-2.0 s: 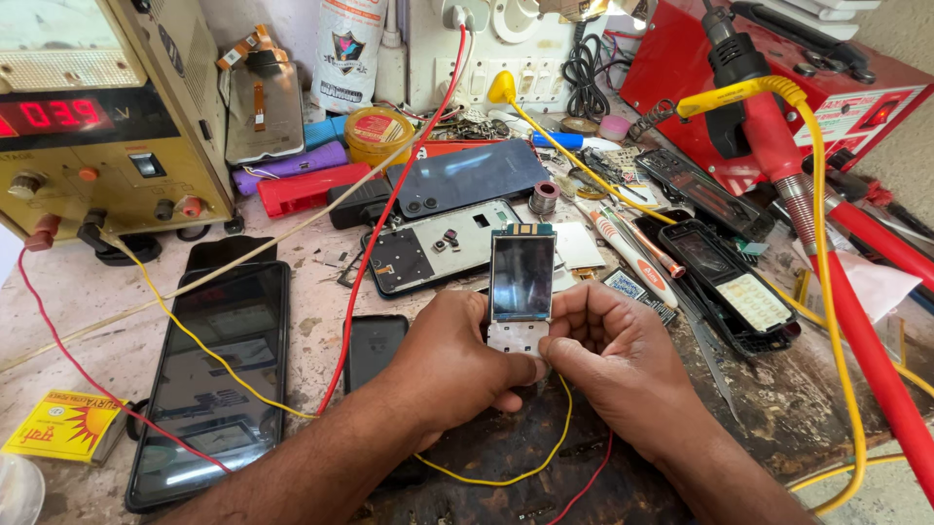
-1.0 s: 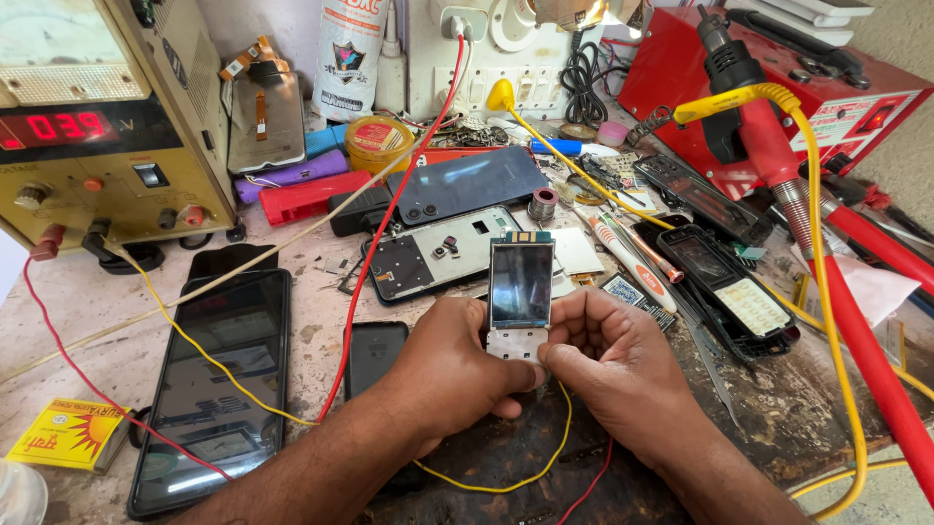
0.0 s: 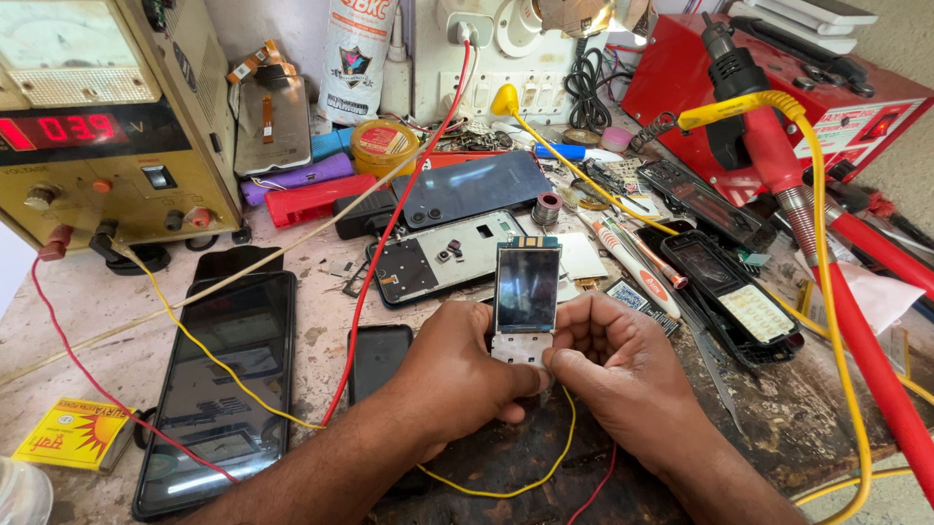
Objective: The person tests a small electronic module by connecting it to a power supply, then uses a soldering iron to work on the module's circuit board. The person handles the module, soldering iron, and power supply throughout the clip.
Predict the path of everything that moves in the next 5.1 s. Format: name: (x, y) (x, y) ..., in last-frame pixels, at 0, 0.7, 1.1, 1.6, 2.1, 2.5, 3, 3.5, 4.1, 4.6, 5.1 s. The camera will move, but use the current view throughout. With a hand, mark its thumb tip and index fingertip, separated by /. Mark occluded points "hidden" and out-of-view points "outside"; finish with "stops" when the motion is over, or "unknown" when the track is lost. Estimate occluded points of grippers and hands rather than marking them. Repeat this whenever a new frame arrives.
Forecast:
left hand: (544, 381)/(539, 363) (545, 376)/(540, 365) (541, 375)/(539, 352) (543, 377)/(539, 352) (547, 366)/(547, 341) (547, 366)/(548, 343) (542, 370)/(534, 353) stops

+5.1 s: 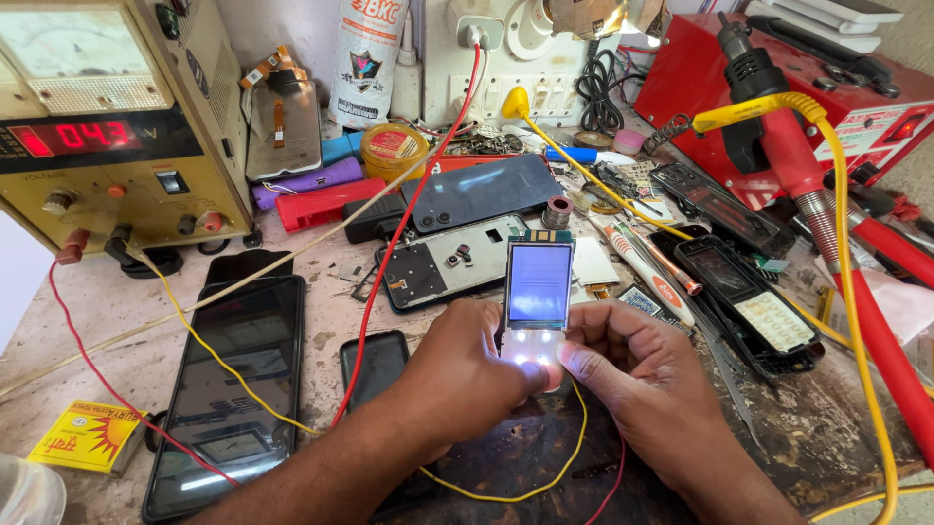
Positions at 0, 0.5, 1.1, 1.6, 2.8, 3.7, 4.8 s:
small phone circuit board with screen: (537, 311) (536, 310) (533, 299) (529, 291) (530, 297) (526, 307) (532, 310)
thin yellow power lead: (299, 426) (294, 424) (280, 424) (292, 417) (301, 416) (290, 422) (293, 431)
thin red power lead: (207, 465) (204, 461) (202, 458) (203, 441) (611, 485) (606, 496) (200, 451)
left hand: (553, 377)/(549, 362) (557, 377)/(554, 360) (560, 367)/(556, 344) (566, 359)/(568, 336) (571, 359)/(559, 348) (554, 371)/(555, 355) (555, 374)/(556, 355)

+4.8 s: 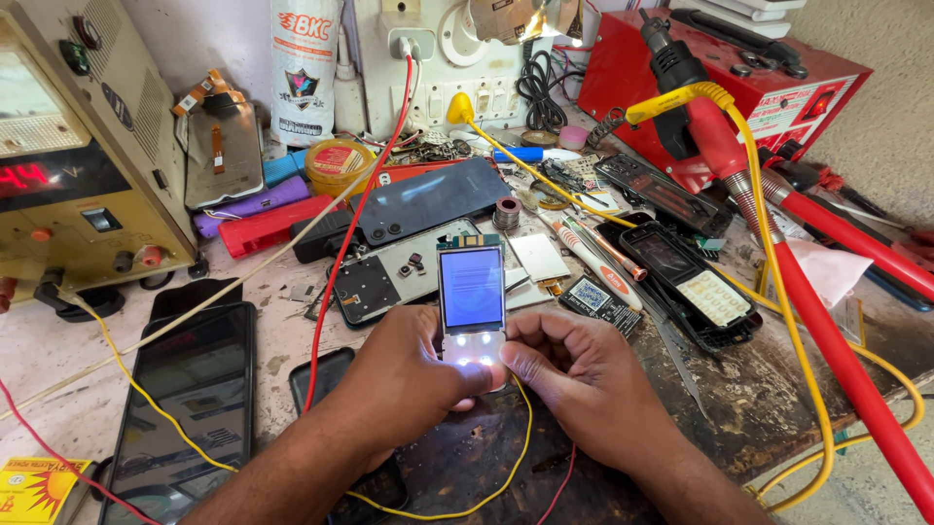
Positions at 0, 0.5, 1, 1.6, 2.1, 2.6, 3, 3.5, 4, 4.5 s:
small phone circuit board with screen: (473, 315) (473, 316) (473, 317) (455, 301) (456, 302) (459, 302) (461, 282) (452, 309) (437, 309) (442, 301)
thin yellow power lead: (231, 468) (229, 469) (231, 470) (226, 453) (250, 433) (248, 437) (227, 453) (217, 481) stops
thin red power lead: (124, 505) (119, 505) (116, 504) (97, 511) (95, 513) (79, 524) outside outside outside outside
left hand: (499, 376)/(501, 356) (499, 377)/(500, 360) (501, 380)/(501, 362) (483, 358)/(488, 338) (485, 361)/(482, 349) (489, 361)/(486, 344) (485, 331)/(485, 294) (486, 340)/(473, 304) (460, 335)/(474, 314) (454, 328)/(481, 288)
right hand: (509, 356)/(494, 348) (507, 357)/(493, 350) (507, 358)/(493, 352) (502, 374)/(487, 335) (511, 364)/(493, 345) (505, 357)/(490, 344) (507, 353)/(495, 341) (499, 368)/(485, 350) (494, 372)/(489, 366) (484, 389)/(479, 376)

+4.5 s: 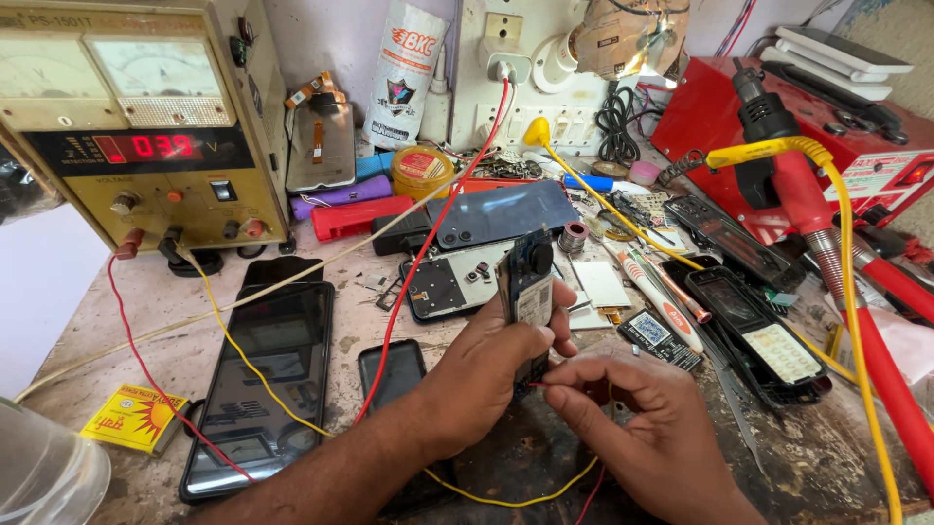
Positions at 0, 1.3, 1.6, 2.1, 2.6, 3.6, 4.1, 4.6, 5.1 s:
small phone circuit board with screen: (531, 309) (487, 307) (509, 333) (575, 361) (574, 379) (578, 362) (571, 368) (561, 376) (561, 376)
yellow soldering iron: (737, 153) (737, 153) (737, 153) (737, 153) (737, 153) (737, 153) (746, 149) (776, 171) (765, 185)
thin yellow power lead: (324, 432) (286, 436) (276, 431) stops
thin red power lead: (222, 456) (220, 439) (191, 436) stops
left hand: (541, 336)/(568, 303) (516, 254)/(493, 262) (548, 277)/(505, 278) (574, 392)/(543, 272) (528, 384)/(567, 310) (548, 406)/(549, 383) (556, 425)/(531, 380) (554, 424)/(541, 345) (554, 427)/(540, 363)
right hand: (558, 399)/(553, 386) (532, 465)/(547, 403) (550, 423)/(565, 359) (622, 383)/(599, 349) (611, 399)/(598, 358) (597, 405)/(609, 394) (709, 154)/(726, 154) (746, 163)/(745, 180) (729, 180)/(728, 184)

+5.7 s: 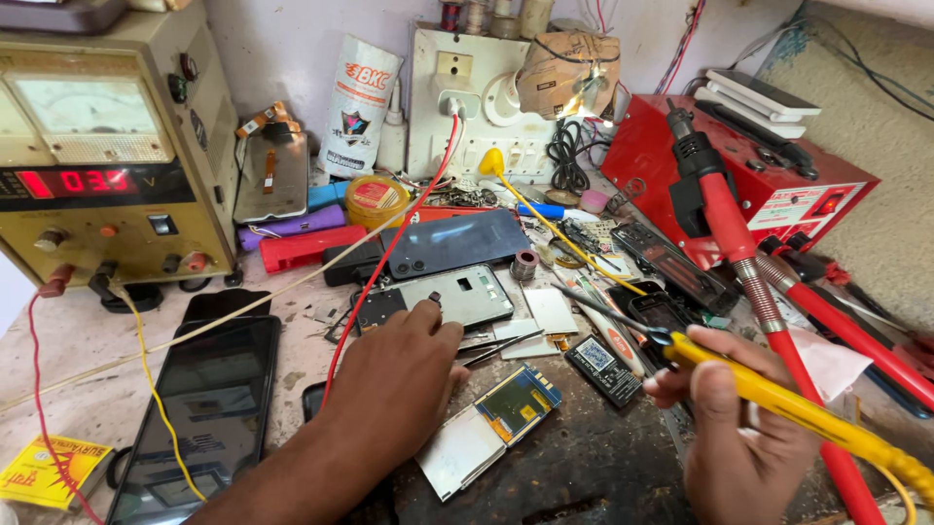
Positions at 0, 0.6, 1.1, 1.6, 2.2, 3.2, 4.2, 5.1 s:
yellow soldering iron: (718, 370) (733, 396) (741, 406) (734, 397) (569, 391) (566, 391) (706, 357) (689, 283)
black tweezers: (487, 347) (482, 352) (475, 362) (428, 295) (447, 329) (450, 343) (441, 338) (440, 334)
left hand: (462, 380)/(451, 346) (468, 384)/(456, 344) (452, 367)/(439, 347) (466, 330)/(462, 317) (466, 348)/(480, 347) (492, 372)/(469, 372) stops
right hand: (714, 367)/(704, 339) (764, 386)/(732, 383) (783, 394)/(738, 390) (733, 396)/(725, 370) (505, 440)/(540, 378) (507, 439)/(540, 384) (708, 361)/(717, 351) (681, 270)/(688, 269)

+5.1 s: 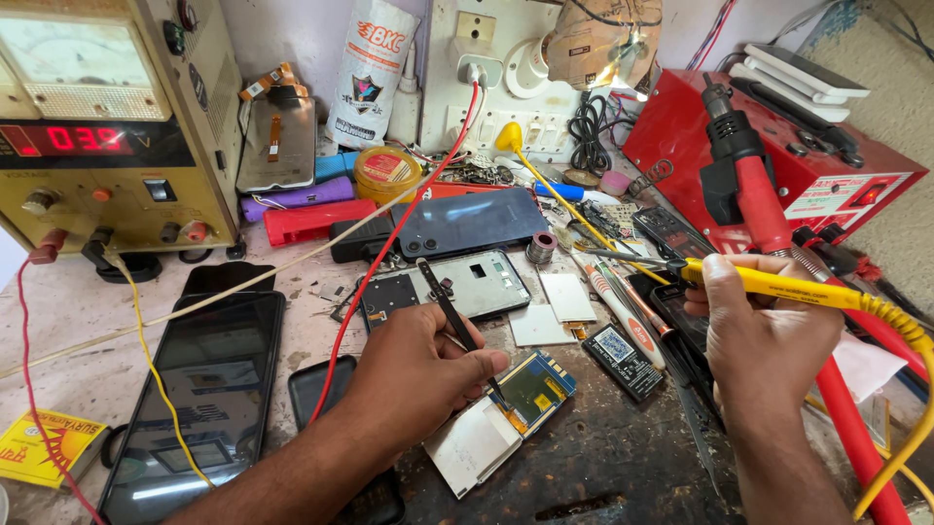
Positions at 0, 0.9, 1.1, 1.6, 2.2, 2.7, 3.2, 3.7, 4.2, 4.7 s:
yellow soldering iron: (730, 276) (775, 363) (743, 429) (703, 427) (698, 426) (693, 426) (685, 428) (678, 394) (683, 416) (693, 429)
right hand: (717, 261)/(724, 260) (784, 343)/(790, 353) (751, 410)/(765, 401) (696, 411)/(708, 407) (689, 413)/(702, 408) (682, 419)/(695, 410) (669, 423)/(684, 410) (649, 384)/(670, 382) (666, 404)/(676, 406) (678, 414)/(692, 412)

